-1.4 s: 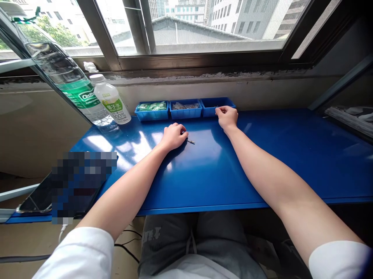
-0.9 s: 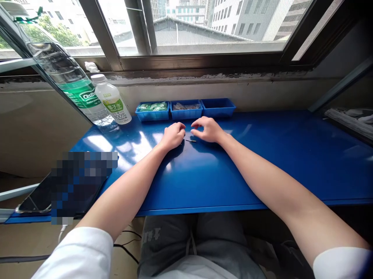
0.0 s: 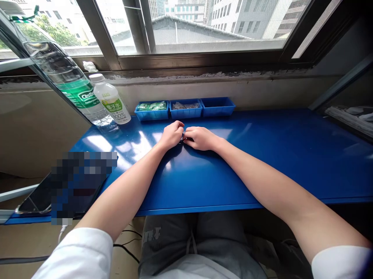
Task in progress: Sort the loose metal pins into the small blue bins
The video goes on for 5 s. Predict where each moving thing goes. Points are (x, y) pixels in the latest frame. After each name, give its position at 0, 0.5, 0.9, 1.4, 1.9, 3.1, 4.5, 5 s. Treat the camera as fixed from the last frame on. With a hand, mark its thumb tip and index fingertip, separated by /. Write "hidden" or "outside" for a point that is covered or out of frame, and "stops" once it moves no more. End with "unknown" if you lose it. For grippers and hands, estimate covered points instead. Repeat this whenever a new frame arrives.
thin metal pin: (185, 139) hidden hidden hidden hidden (209, 108) hidden hidden
left hand: (181, 128)/(185, 127) (182, 128)/(186, 128) (188, 129)/(190, 132) (190, 130)/(189, 132) (190, 133)/(191, 135) (183, 128)/(181, 131) (191, 134)/(184, 141) (178, 119)/(179, 128)
right hand: (186, 141)/(184, 141) (190, 138)/(189, 140) (190, 132)/(190, 133) (188, 129)/(189, 129) (189, 135)/(185, 135) (212, 111)/(210, 113) (204, 117)/(202, 113) (188, 140)/(183, 139)

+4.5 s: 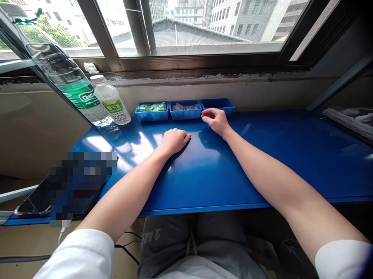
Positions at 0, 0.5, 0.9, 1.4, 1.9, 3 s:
thin metal pin: hidden (179, 142) (176, 142) (184, 131) (186, 126) hidden
left hand: (191, 134)/(184, 142) (179, 119)/(179, 129) (179, 119)/(179, 129) (182, 123)/(183, 129) (183, 123)/(183, 130) (186, 130)/(185, 132)
right hand: (204, 117)/(202, 114) (188, 141)/(184, 139) (181, 141)/(180, 143) (189, 131)/(188, 133) (190, 128)/(189, 130) (225, 107)/(223, 107)

